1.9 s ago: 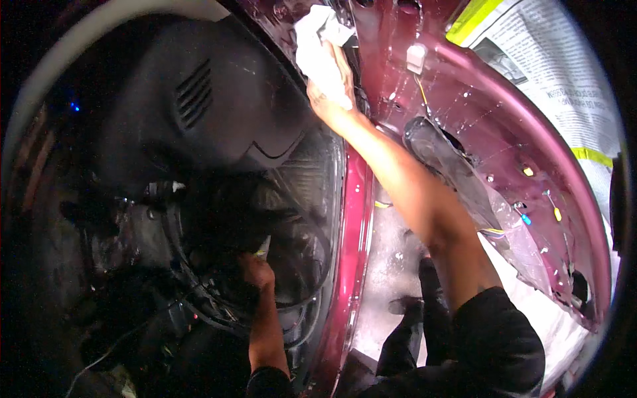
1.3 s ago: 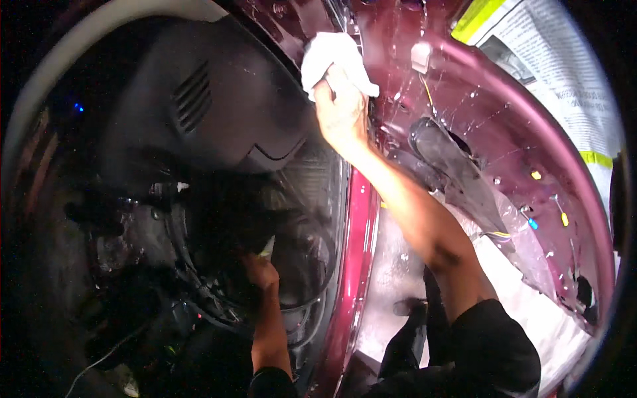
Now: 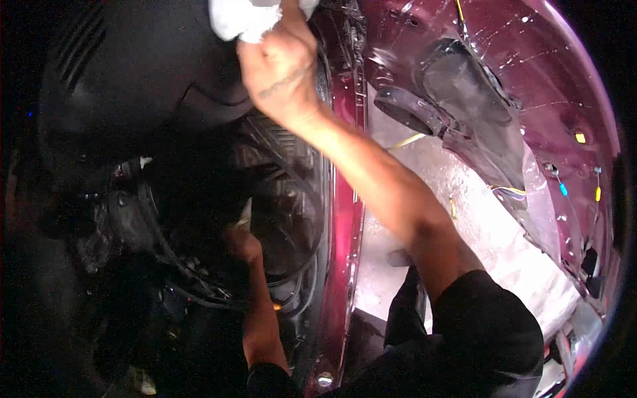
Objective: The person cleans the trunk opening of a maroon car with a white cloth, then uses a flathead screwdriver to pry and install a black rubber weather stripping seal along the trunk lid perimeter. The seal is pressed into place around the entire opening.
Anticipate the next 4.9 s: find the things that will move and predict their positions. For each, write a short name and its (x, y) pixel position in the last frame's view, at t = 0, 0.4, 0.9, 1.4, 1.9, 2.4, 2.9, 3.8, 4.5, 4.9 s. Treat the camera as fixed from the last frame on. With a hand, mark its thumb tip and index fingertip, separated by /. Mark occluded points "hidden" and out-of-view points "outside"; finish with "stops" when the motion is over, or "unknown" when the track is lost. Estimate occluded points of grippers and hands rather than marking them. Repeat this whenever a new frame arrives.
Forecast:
white cloth: (249, 17) (355, 53) (346, 89) (351, 179) (354, 152) (339, 46) (346, 79) (339, 266) (333, 315) (341, 261)
pointed scrap of paper with yellow tape: (245, 215) (247, 214) (245, 218) (241, 221) (242, 226) (245, 221) (245, 220) hidden (426, 339) (432, 327)
left hand: (240, 227)/(232, 224) (238, 227)/(231, 223) (235, 229)/(231, 227) (231, 233)/(225, 228) (234, 237)/(225, 231) (237, 230)/(232, 228) (240, 229)/(230, 224) (217, 219)/(212, 219) (418, 341)/(418, 340) (423, 329)/(425, 328)
right hand: (241, 25)/(236, 12) (341, 64)/(339, 61) (356, 110)/(354, 105) (340, 205)/(341, 185) (347, 176)/(341, 153) (322, 49)/(319, 38) (340, 94)/(338, 76) (344, 288)/(333, 275) (349, 314)/(341, 315) (350, 270)/(341, 266)

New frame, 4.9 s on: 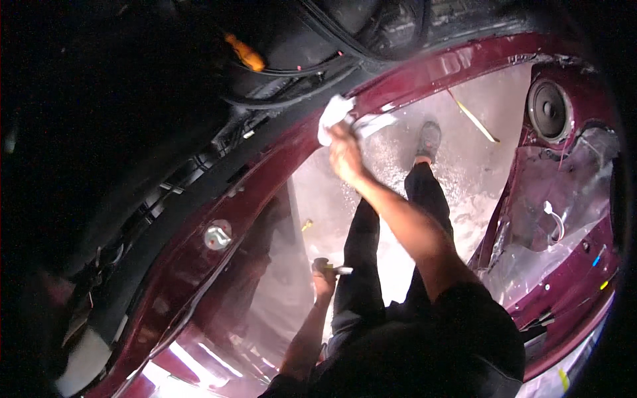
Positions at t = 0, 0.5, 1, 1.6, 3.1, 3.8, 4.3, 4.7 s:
white cloth: (336, 116) (395, 220) (393, 41) (478, 214) hidden hidden (613, 196) hidden
black rubber weather seal: (383, 62) (383, 62) (412, 47) (380, 120) hidden hidden (592, 243) (607, 228)
orange-handled screwdriver: (234, 42) (234, 42) (234, 42) (234, 42) (234, 42) (234, 42) (265, 32) outside
pointed scrap of paper with yellow tape: (339, 270) (308, 241) hidden hidden hidden hidden hidden hidden
black rubber weather seal: (294, 72) (294, 72) (294, 72) (294, 72) (294, 72) (294, 72) (294, 72) (271, 56)
left hand: (329, 264)/(330, 265) (320, 254)/(317, 246) (360, 243)/(361, 232) outside unknown
right hand: (335, 136)/(330, 122) (391, 207)/(388, 208) (328, 43)/(336, 17) (421, 223)/(440, 197) unknown

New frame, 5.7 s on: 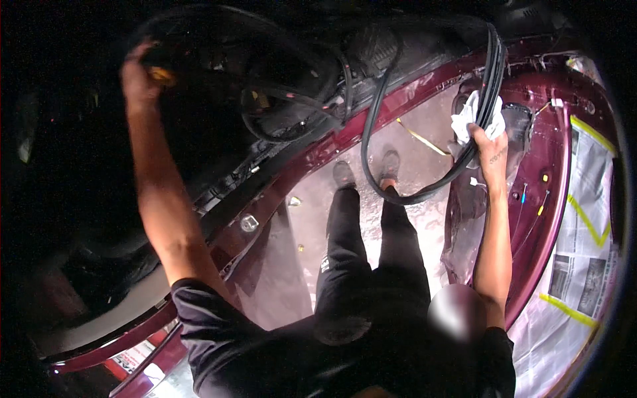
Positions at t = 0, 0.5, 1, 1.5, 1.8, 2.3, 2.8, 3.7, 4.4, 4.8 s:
white cloth: (475, 118) (481, 145) (477, 141) (469, 137) (485, 155) (539, 284) (576, 266) (552, 286) (478, 93) (423, 233)
black rubber weather seal: (473, 147) (479, 169) (477, 166) (464, 169) (480, 186) (489, 310) (514, 308) hidden (465, 274) hidden
orange-handled screwdriver: (164, 75) (194, 96) (162, 82) (326, 96) (316, 69) (226, 21) (232, 88) outside outside hidden
black rubber weather seal: (194, 15) (156, 46) (161, 48) (184, 43) (184, 43) hidden hidden hidden hidden hidden
left hand: (143, 49)/(149, 41) (159, 90)/(158, 90) (175, 91)/(160, 94) (328, 110)/(333, 88) (294, 85)/(299, 80) (230, 32)/(234, 23) (272, 60)/(276, 50) outside/(388, 394) (386, 384)/(367, 370) unknown
right hand: (473, 126)/(476, 113) (484, 147)/(490, 127) (478, 143)/(484, 126) (469, 142)/(478, 122) (489, 157)/(498, 139) (563, 340)/(575, 325) unknown

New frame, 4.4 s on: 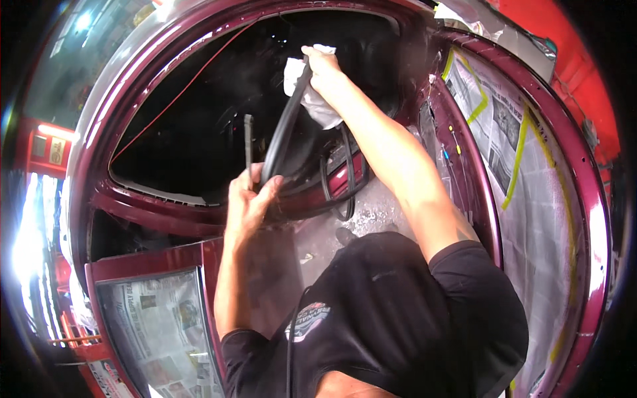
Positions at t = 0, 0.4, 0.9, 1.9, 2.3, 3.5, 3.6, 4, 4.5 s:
white cloth: (311, 92) (300, 134) (280, 11) (339, 72) hidden (346, 36) (342, 40) (331, 38) (331, 32)
black rubber weather seal: (289, 114) (207, 86) (189, 119) (133, 136) (144, 141) (143, 64) (141, 70) (149, 113) (150, 122)
orange-handled screwdriver: (249, 164) (165, 106) (147, 52) (153, 145) (134, 148) (162, 133) (161, 137) (158, 145) (157, 161)
left hand: (281, 180)/(273, 175) (205, 107)/(209, 99) (194, 34)/(201, 39) (122, 74)/(127, 72) (103, 101)/(114, 101) (175, 116)/(180, 115) (173, 119)/(178, 117) (171, 133)/(180, 133) (179, 144)/(172, 143)
right hand: (301, 45)/(303, 49) (290, 96)/(289, 101) (235, 47)/(216, 16) (325, 44)/(332, 40) unknown

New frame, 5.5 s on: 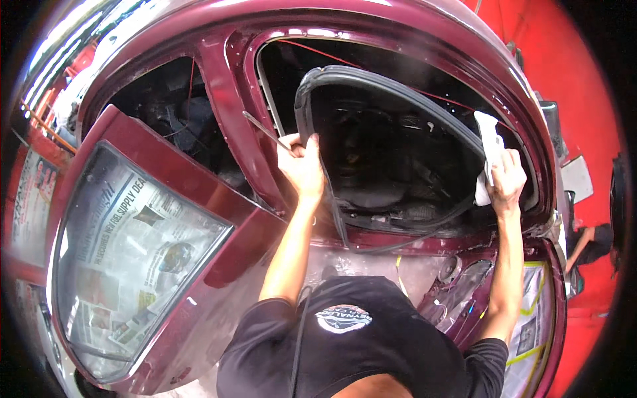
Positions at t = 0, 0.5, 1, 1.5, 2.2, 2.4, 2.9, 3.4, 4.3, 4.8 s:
white cloth: (488, 154) (462, 156) (431, 143) (434, 135) (409, 141) (392, 149) (375, 153) (366, 165) (381, 132) (390, 130)
black rubber weather seal: (323, 76) (322, 87) (282, 70) (278, 62) (271, 51) (271, 52) (274, 58) (264, 75) (273, 54) (271, 50)
orange-handled screwdriver: (279, 141) (277, 139) (246, 141) (253, 136) (247, 108) (240, 103) (227, 75) (222, 85) (218, 66) (223, 61)
left hand: (315, 135)/(302, 137) (308, 135)/(296, 134) (279, 131)/(267, 139) (281, 127)/(272, 134) (273, 109)/(264, 122) (269, 104)/(259, 118) (250, 75)/(244, 82) (243, 78)/(237, 84) (243, 73)/(239, 84) (249, 65)/(237, 71)
right hand: (492, 164)/(492, 152) (464, 160)/(461, 146) (436, 139)/(417, 116) (436, 129)/(419, 101) (421, 147)/(396, 119) (406, 162)/(383, 134) (379, 166)/(364, 150) (360, 181)/(351, 168) (389, 143)/(373, 126) (397, 141)/(384, 123)

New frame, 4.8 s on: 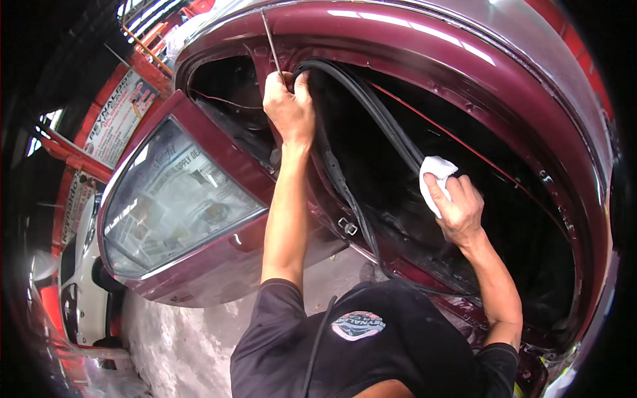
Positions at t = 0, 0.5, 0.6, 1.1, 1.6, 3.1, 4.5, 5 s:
white cloth: (435, 181) (431, 174) (443, 169) (448, 170) (441, 183) (428, 189) (431, 196) (449, 200)
black rubber weather seal: (320, 66) (326, 64) (329, 61) (330, 60) (321, 65) (324, 56) (317, 65) (308, 69)
orange-handled screwdriver: (279, 68) (272, 65) (274, 65) (280, 82) (276, 61) (278, 77) (343, 164) (311, 172)
left hand: (304, 75)/(291, 79) (299, 67)/(286, 79) (303, 65)/(288, 81) (308, 80)/(295, 87) (301, 73)/(292, 74) (305, 76)/(297, 77) (364, 175)/(350, 163) (333, 172)/(319, 165)
right hand: (441, 194)/(426, 172) (444, 191)/(425, 163) (449, 182)/(432, 155) (456, 168)/(438, 137) (445, 190)/(433, 164) (428, 160)/(430, 121) (437, 143)/(437, 106) (458, 152)/(456, 113)

